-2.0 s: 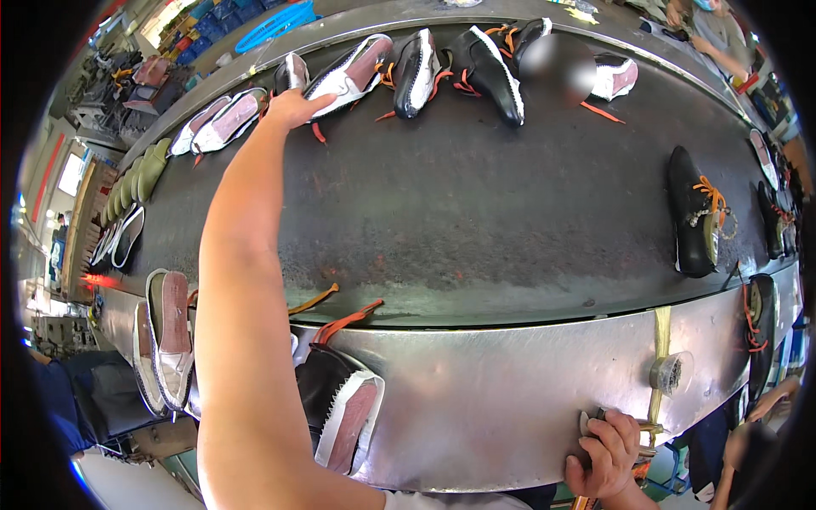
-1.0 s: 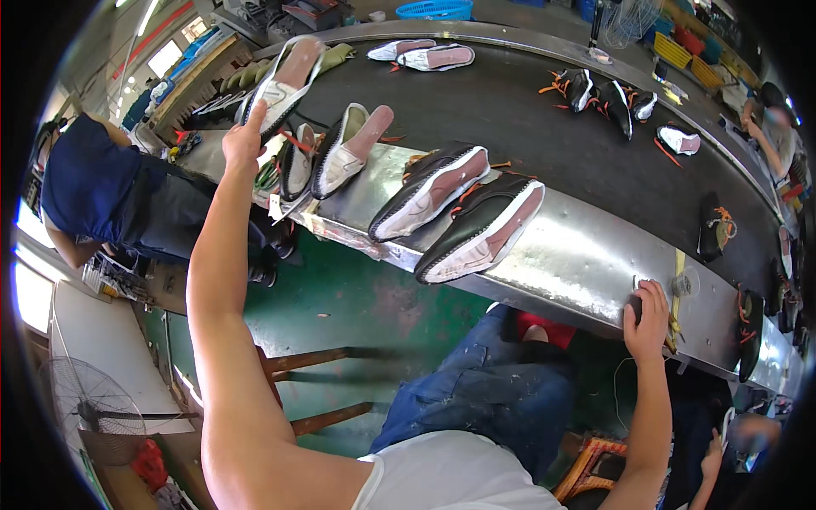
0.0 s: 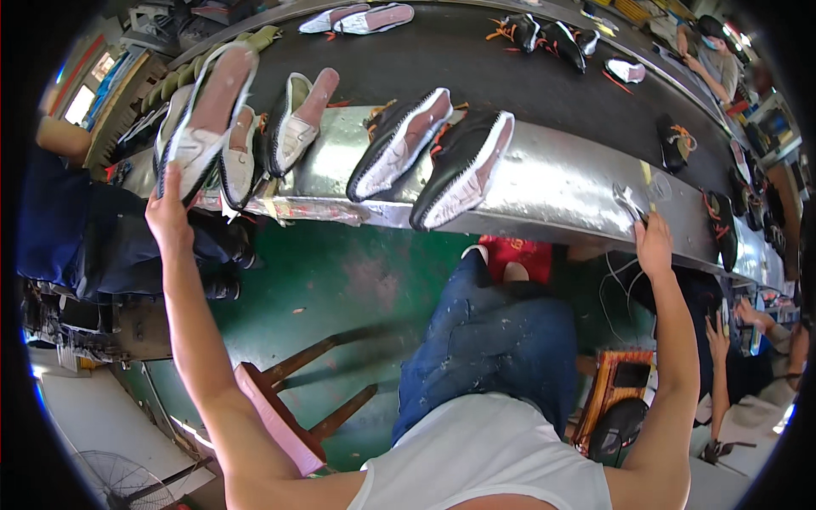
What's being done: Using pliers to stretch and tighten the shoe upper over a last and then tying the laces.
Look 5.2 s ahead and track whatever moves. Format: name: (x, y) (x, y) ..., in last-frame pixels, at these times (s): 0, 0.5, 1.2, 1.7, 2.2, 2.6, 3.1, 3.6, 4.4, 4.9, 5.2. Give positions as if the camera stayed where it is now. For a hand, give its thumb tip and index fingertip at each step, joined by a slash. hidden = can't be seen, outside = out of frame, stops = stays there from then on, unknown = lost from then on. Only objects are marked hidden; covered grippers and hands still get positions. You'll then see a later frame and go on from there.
black shoe with white edging and brown insole: (208, 117) (353, 149) stops
black shoe with red-orange laces: (464, 168) (464, 168) (538, 279) (524, 355) (523, 349) (527, 342) (521, 344) (522, 340) (528, 349) (542, 355) (536, 338)
metal lasting pliers with brass-colored handles: (634, 208) (573, 333) (586, 361) (559, 374) (569, 347) (555, 327) (566, 332) (565, 325) (565, 347) (589, 380) (574, 352)
left hand: (171, 162)/(178, 169) (368, 152)/(342, 127) (556, 271)/(551, 203) (533, 331)/(532, 301) (534, 317)/(534, 295) (531, 306)/(537, 282) (511, 327)/(520, 288) (518, 307)/(522, 291) (540, 318)/(545, 298) (548, 364)/(557, 331) (526, 370)/(523, 325)
right hand: (639, 224)/(651, 213) (577, 349)/(563, 355) (564, 386)/(566, 374) (549, 401)/(543, 384) (568, 358)/(559, 365) (549, 346)/(552, 344) (558, 348)/(559, 354) (554, 344)/(555, 349) (558, 372)/(562, 368) (573, 402)/(574, 387) (539, 377)/(551, 345)

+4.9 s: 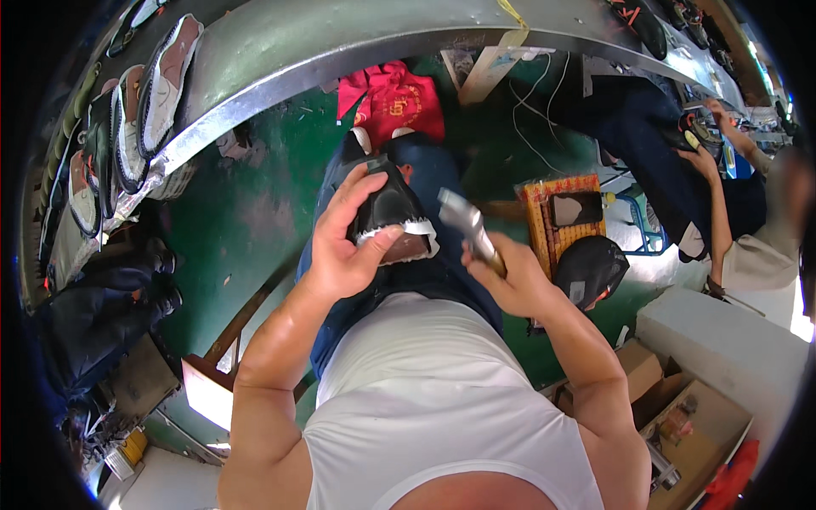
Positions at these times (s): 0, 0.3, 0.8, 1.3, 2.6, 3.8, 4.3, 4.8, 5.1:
black shoe with red-orange laces: (393, 217) (403, 198) (401, 230) (412, 226) (422, 220) (400, 232) (420, 229) (406, 230) (410, 230)
metal lasting pliers with brass-colored handles: (472, 229) (441, 195) (442, 196) (458, 243) (451, 191) (466, 234) (443, 234) (425, 236) (453, 231)
left hand: (395, 225)/(381, 176) (400, 241)/(361, 188) (374, 237)/(384, 226) (401, 274)/(377, 220) (413, 248)/(419, 211) (413, 196)/(399, 184) (398, 237)/(398, 231) (380, 200)/(397, 198) (405, 197)/(411, 188)
right hand: (472, 265)/(468, 244) (414, 245)/(428, 199) (430, 239)/(435, 223) (472, 265)/(467, 240) (461, 225)/(467, 220) (471, 271)/(471, 264) (466, 259)/(460, 235) (431, 258)/(438, 260) (454, 258)/(446, 255)

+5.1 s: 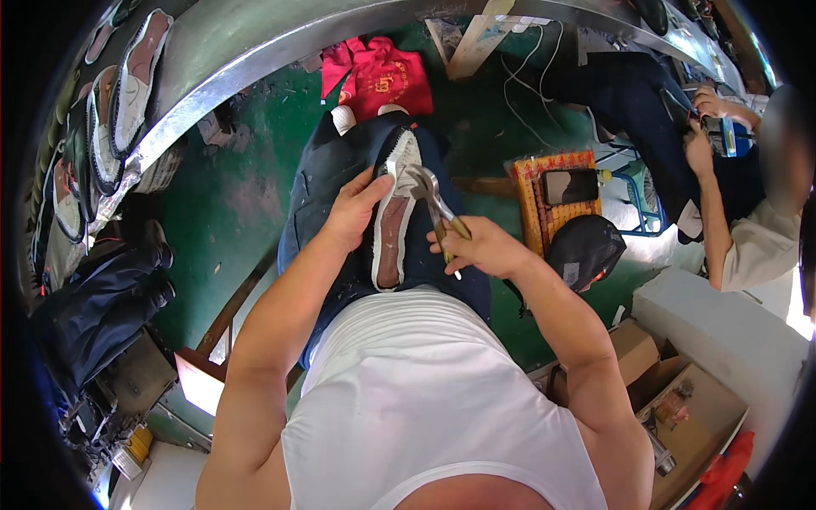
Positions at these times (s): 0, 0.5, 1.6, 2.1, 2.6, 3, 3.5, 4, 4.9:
black shoe with red-orange laces: (394, 210) (396, 211) (395, 211) (395, 210) (402, 211) (398, 207) (379, 209) (375, 208) (365, 198)
metal lasting pliers with brass-colored handles: (439, 210) (440, 207) (411, 232) (425, 238) (441, 260) (418, 226) (465, 17) outside outside
left hand: (387, 176)/(394, 166) (398, 170)/(399, 169) (405, 179)/(398, 176) (395, 203)/(391, 174) (394, 238)/(369, 191) (392, 245)/(364, 196) (339, 180)/(378, 183) (335, 175)/(374, 186) (338, 215)/(344, 212)
right hand: (439, 240)/(432, 235) (448, 215)/(435, 231) (427, 252)/(440, 231) (439, 263)/(452, 259) (449, 262)/(457, 280) (428, 253)/(444, 251) (479, 43)/(500, 41) (381, 217)/(398, 188) (411, 192)/(429, 213)

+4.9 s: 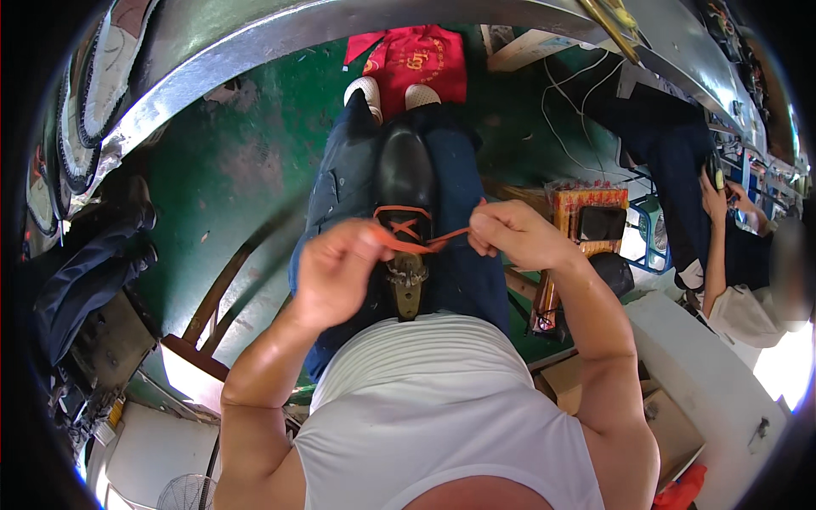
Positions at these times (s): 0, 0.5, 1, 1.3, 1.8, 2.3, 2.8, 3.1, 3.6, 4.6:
black shoe with yellow-orange laces: (112, 66) (112, 66) (112, 66) (112, 66) (112, 66) (112, 66) (112, 66) (112, 66) (112, 66) (119, 21)
left hand: (385, 244)/(390, 238) (282, 129)/(288, 143) (372, 200)/(382, 197) (388, 203)/(401, 215) (404, 230)/(406, 215) (343, 234)/(337, 213) (340, 243)/(337, 248) (378, 236)/(389, 243) (411, 233)/(429, 227) unknown
right hand: (469, 225)/(481, 249) (495, 235)/(511, 223) (446, 178)/(436, 182) (425, 238)/(433, 222) (434, 181)/(424, 186) (444, 185)/(432, 185) (473, 265)/(482, 263) (421, 215)/(422, 209) (416, 248)/(426, 255) (388, 273)/(424, 193)

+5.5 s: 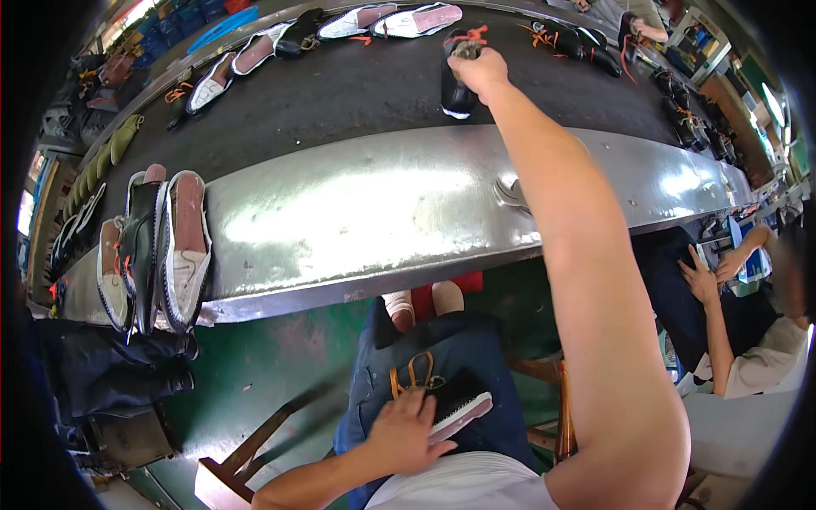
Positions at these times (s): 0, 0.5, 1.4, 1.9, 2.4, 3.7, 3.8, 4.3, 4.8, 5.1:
black shoe with yellow-orange laces: (446, 408) (429, 412) (435, 435) (432, 415) (438, 415) (461, 408) (463, 407) (454, 393) stops
metal lasting pliers with brass-colored handles: (513, 198) (533, 225) (483, 465) (478, 411) (475, 408) (480, 442) (481, 443) (466, 436) (477, 416) (493, 402)
left hand: (449, 444)/(431, 398) (465, 383)/(458, 346) (419, 400)/(419, 365) (426, 377)/(425, 352) (431, 371)/(433, 345) (429, 435)/(436, 395) (427, 431)/(433, 393) (414, 394)/(423, 381) (436, 402)/(428, 378) (447, 409)/(447, 381)
right hand: (451, 60)/(460, 60) (531, 248)/(546, 206) (487, 448)/(470, 456) (474, 417)/(480, 421) (476, 420)/(486, 414) (520, 437)/(510, 428) (515, 436)/(509, 427) (480, 442)/(488, 435) (491, 411)/(492, 395) (499, 417)/(508, 412)

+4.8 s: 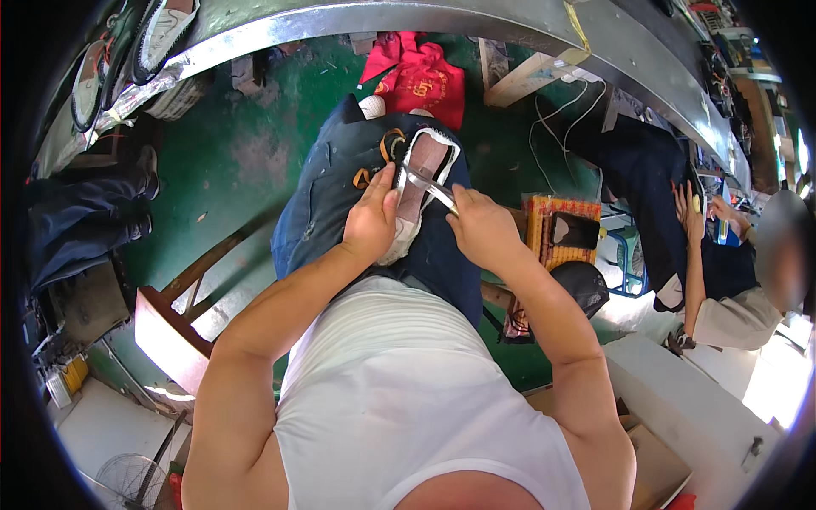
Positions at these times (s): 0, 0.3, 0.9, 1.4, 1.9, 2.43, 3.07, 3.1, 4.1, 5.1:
black shoe with yellow-orange laces: (417, 191) (413, 194) (412, 190) (398, 203) (400, 209) (405, 206) (408, 207) (409, 205) (418, 207) (424, 200)
metal lasting pliers with brass-colored handles: (436, 193) (456, 193) (458, 187) (486, 209) (440, 221) (425, 238) (421, 214) (423, 212) (438, 227) (459, 219)
left hand: (392, 190)/(388, 163) (402, 202)/(409, 166) (397, 251)/(371, 190) (445, 132)/(413, 104) (369, 202)/(365, 194) (363, 213)/(362, 204) (383, 200)/(380, 201) (382, 199)/(379, 201) (402, 207)/(397, 172) (411, 219)/(432, 185)
right hand: (452, 213)/(456, 193) (459, 229)/(469, 229) (460, 203)/(460, 216) (479, 228)/(471, 226) (445, 251)/(455, 251) (434, 269)/(437, 273) (431, 242)/(435, 238) (433, 234)/(440, 229) (457, 252)/(463, 244) (467, 246)/(464, 243)

